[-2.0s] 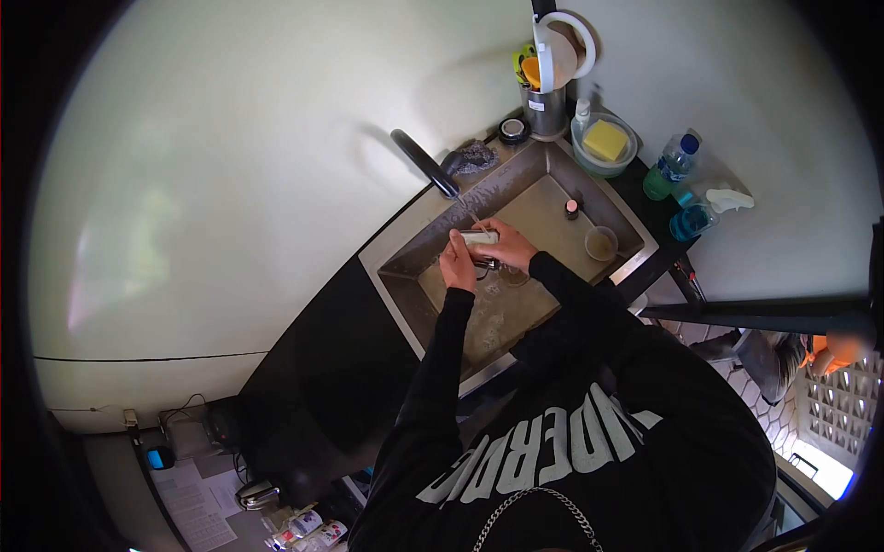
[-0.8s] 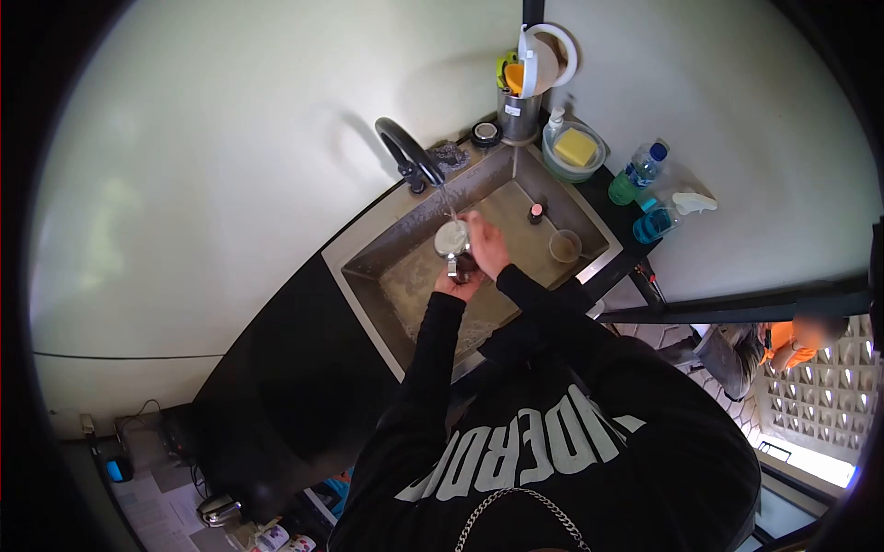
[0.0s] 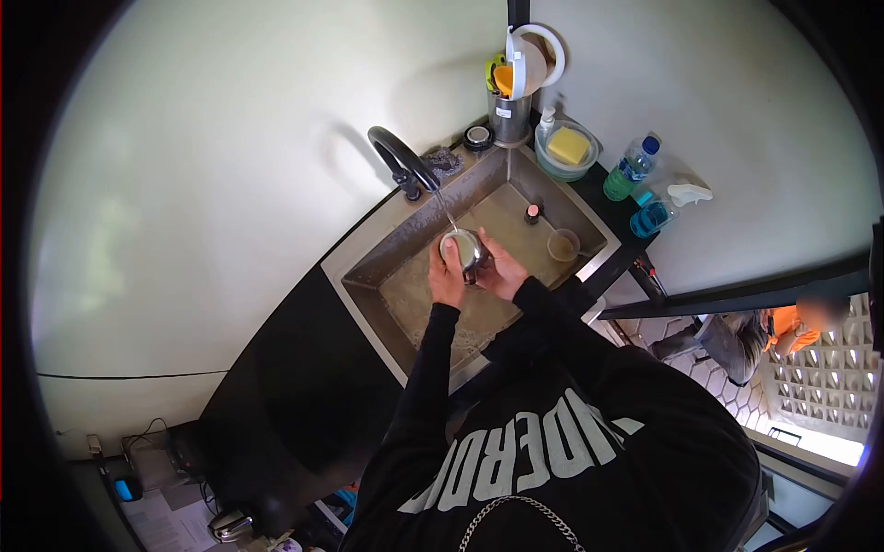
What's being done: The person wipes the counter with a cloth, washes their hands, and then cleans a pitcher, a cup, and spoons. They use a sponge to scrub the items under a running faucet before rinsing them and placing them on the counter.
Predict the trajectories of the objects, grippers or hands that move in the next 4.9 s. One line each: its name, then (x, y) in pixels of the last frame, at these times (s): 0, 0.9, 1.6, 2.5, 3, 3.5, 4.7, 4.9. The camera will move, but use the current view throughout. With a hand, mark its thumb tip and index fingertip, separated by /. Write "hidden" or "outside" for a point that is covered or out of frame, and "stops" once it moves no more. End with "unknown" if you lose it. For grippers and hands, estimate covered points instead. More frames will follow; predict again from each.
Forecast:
stainless steel pitcher: (463, 251) (450, 239) (453, 234) (467, 246) (470, 231) (477, 238) (460, 256) (462, 242)
left hand: (449, 242)/(448, 235) (445, 232)/(422, 230) (454, 242)/(428, 211) (460, 230)/(460, 222) (460, 248)/(448, 210) (463, 246)/(463, 232) (466, 274)/(464, 268) (469, 265)/(460, 254)
right hand: (490, 228)/(470, 244) (471, 222)/(460, 250) (478, 225)/(441, 250) (484, 221)/(465, 254) (462, 249)/(473, 212) (473, 266)/(480, 209) (465, 289)/(455, 242) (466, 266)/(463, 220)

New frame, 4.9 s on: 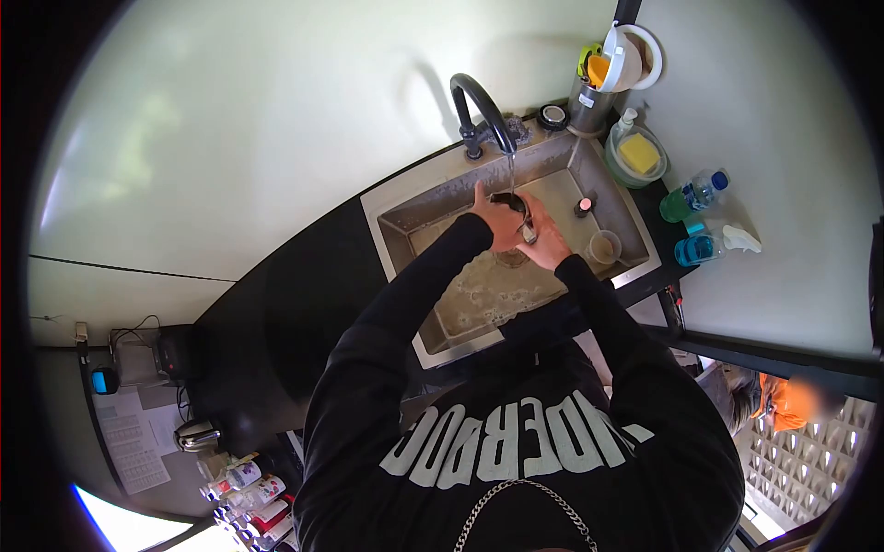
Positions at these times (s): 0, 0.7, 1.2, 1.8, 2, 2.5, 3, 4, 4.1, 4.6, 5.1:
stainless steel pitcher: (514, 214) (529, 209) (526, 216) (531, 213) (525, 212) (469, 254) (471, 266) (519, 212) (503, 236) (496, 281) (513, 210)
left hand: (514, 238)/(507, 225) (529, 235)/(526, 225) (454, 270)/(451, 271) (472, 277)/(472, 266) (475, 297)/(475, 288) (471, 321)/(471, 315) (467, 322)/(466, 315) (441, 303)/(439, 294) (423, 299)/(420, 287) (400, 298)/(393, 286) (457, 260)/(455, 251)
right hand: (511, 238)/(521, 192) (521, 235)/(539, 193) (521, 241)/(535, 199) (523, 240)/(537, 198) (518, 239)/(531, 200) (478, 273)/(472, 234) (483, 284)/(473, 248) (518, 237)/(527, 194) (516, 252)/(509, 215) (515, 286)/(482, 280) (511, 236)/(520, 193)

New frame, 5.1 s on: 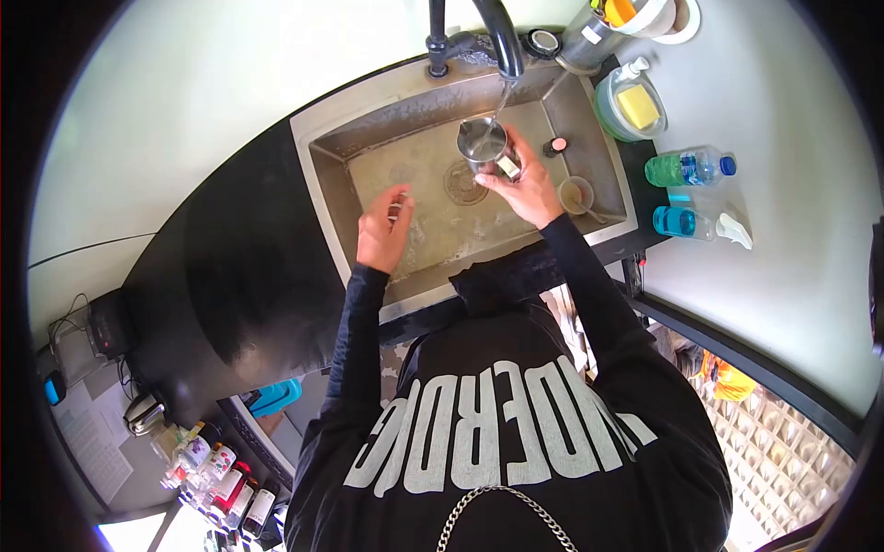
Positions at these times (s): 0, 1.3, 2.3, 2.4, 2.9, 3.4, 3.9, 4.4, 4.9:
stainless steel pitcher: (486, 146) (595, 199) (620, 193) (620, 200) (628, 197) (666, 239) (650, 243) stops
round sink drain strainer: (466, 182) (470, 182) (475, 159) (473, 159) (417, 188) (412, 192) (427, 187) (432, 189) (455, 204)
left hand: (408, 202)/(405, 190) (465, 197)/(458, 183) (485, 167)/(471, 164) (474, 173)/(461, 151) (415, 189)/(410, 203) (412, 201)/(399, 190) (421, 194)/(409, 181) (434, 199)/(419, 186) (458, 213)/(443, 200)
right hand: (480, 178)/(498, 127) (611, 226)/(603, 182) (628, 225)/(638, 177) (626, 232)/(639, 185) (610, 231)/(650, 187) (640, 253)/(680, 240) (625, 255)/(659, 245) (625, 283)/(655, 262) (568, 151)/(570, 143)

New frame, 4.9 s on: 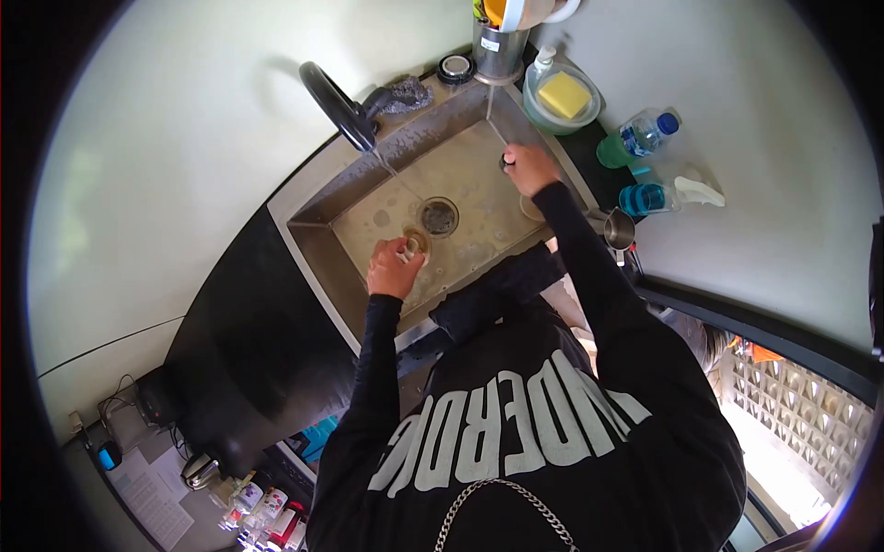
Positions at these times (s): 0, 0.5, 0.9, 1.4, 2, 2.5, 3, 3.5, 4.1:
round sink drain strainer: (413, 247) (419, 260) (422, 252) (420, 261) (430, 272) (432, 262) (363, 177) (404, 110) (393, 114)
small dark bottle with pink cap: (507, 163) (494, 139) (496, 148) (598, 62) (545, 40) stops
gray steel wool scrubber: (403, 95) (403, 95) (403, 95) (403, 95) (403, 95) (403, 95) (408, 93) (451, 91) (408, 80)
left hand: (419, 254)/(404, 245) (423, 270)/(409, 260) (426, 263)/(413, 252) (426, 273)/(412, 263) (436, 285)/(422, 275) (435, 275)/(421, 263) (366, 193)/(356, 173) (391, 127)/(389, 106) (392, 132)/(401, 108)
right hand: (508, 164)/(510, 155) (495, 145)/(500, 136) (496, 149)/(501, 138) (604, 61)/(617, 62) (544, 23)/(535, 22) (500, 95)/(509, 100) (420, 105)/(419, 76) (458, 109)/(474, 89) (417, 91)/(429, 77)

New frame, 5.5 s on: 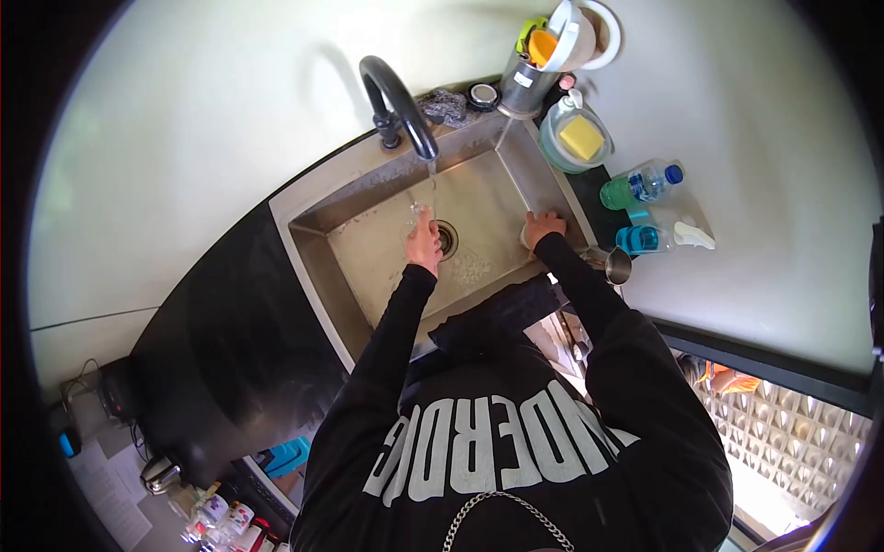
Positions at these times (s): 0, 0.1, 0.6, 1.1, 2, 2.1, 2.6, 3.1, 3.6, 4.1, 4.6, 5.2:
clear plastic cup: (532, 236) (532, 236) (486, 255) (439, 259) (385, 279) stops
metal spoon: hidden hidden hidden (468, 252) (429, 221) (427, 218) (446, 236) (459, 239) (465, 235) (479, 246) (478, 243) (471, 252)
yellow and green sponge: (580, 137) (580, 137) (580, 137) (580, 137) (580, 137) (580, 137) (580, 137) (580, 137) (580, 137) (567, 135) (519, 187) (483, 219)
left hand: (425, 208)/(430, 233) (440, 225)/(440, 245) (482, 280)/(472, 238) (446, 278)/(423, 242) (399, 293)/(373, 261) (399, 295)/(373, 266) (430, 214)/(440, 216) (436, 221)/(448, 231) (469, 225)/(483, 234) (480, 239)/(485, 246) (474, 233)/(482, 237) (474, 232)/(477, 243)
right hand: (533, 256)/(531, 217) (530, 251)/(533, 218) (487, 280)/(482, 235) (485, 244)/(488, 244) (444, 248)/(453, 239) (433, 226)/(438, 231) (456, 239)/(457, 248) (467, 240)/(465, 252) (472, 244)/(477, 251) (566, 145)/(576, 119) (517, 185)/(518, 174) (498, 212)/(482, 217)

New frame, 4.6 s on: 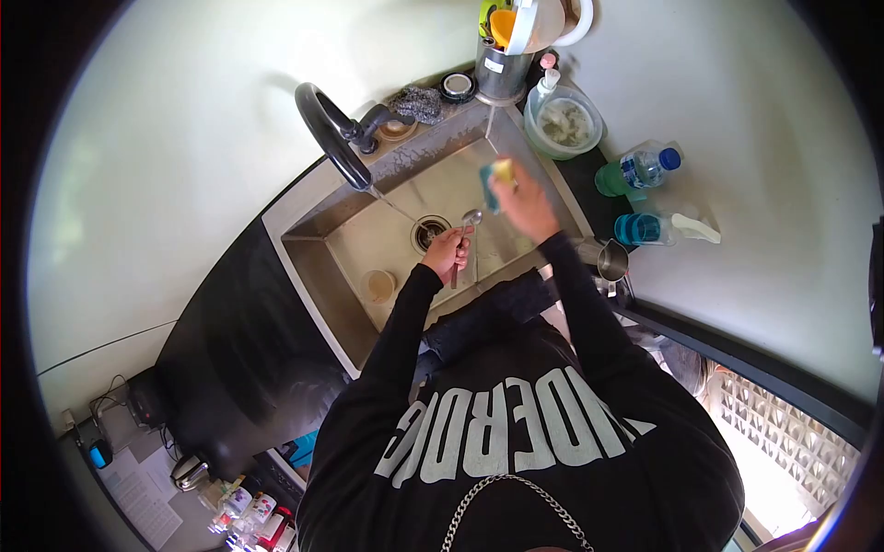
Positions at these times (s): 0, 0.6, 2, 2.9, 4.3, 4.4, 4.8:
metal spoon: (464, 241) (455, 253) (453, 226) (455, 222) stops
metal spoon: (475, 262) (475, 262) (475, 262) (475, 262) (459, 260) (465, 258) (444, 274)
yellow and green sponge: (497, 184) (468, 216) (475, 208) (501, 213) (465, 230) (474, 215) (479, 207)
left hand: (461, 231)/(470, 234) (458, 232)/(463, 242) (457, 224)/(455, 214) (460, 226)/(459, 228) (458, 247)/(462, 257) (468, 256)/(473, 262) (452, 258)/(461, 260)
right hand: (493, 182)/(495, 169) (482, 209)/(468, 214) (476, 208)/(480, 212) (506, 225)/(503, 214) (478, 243)/(456, 234) (485, 230)/(466, 217) (480, 213)/(478, 200)

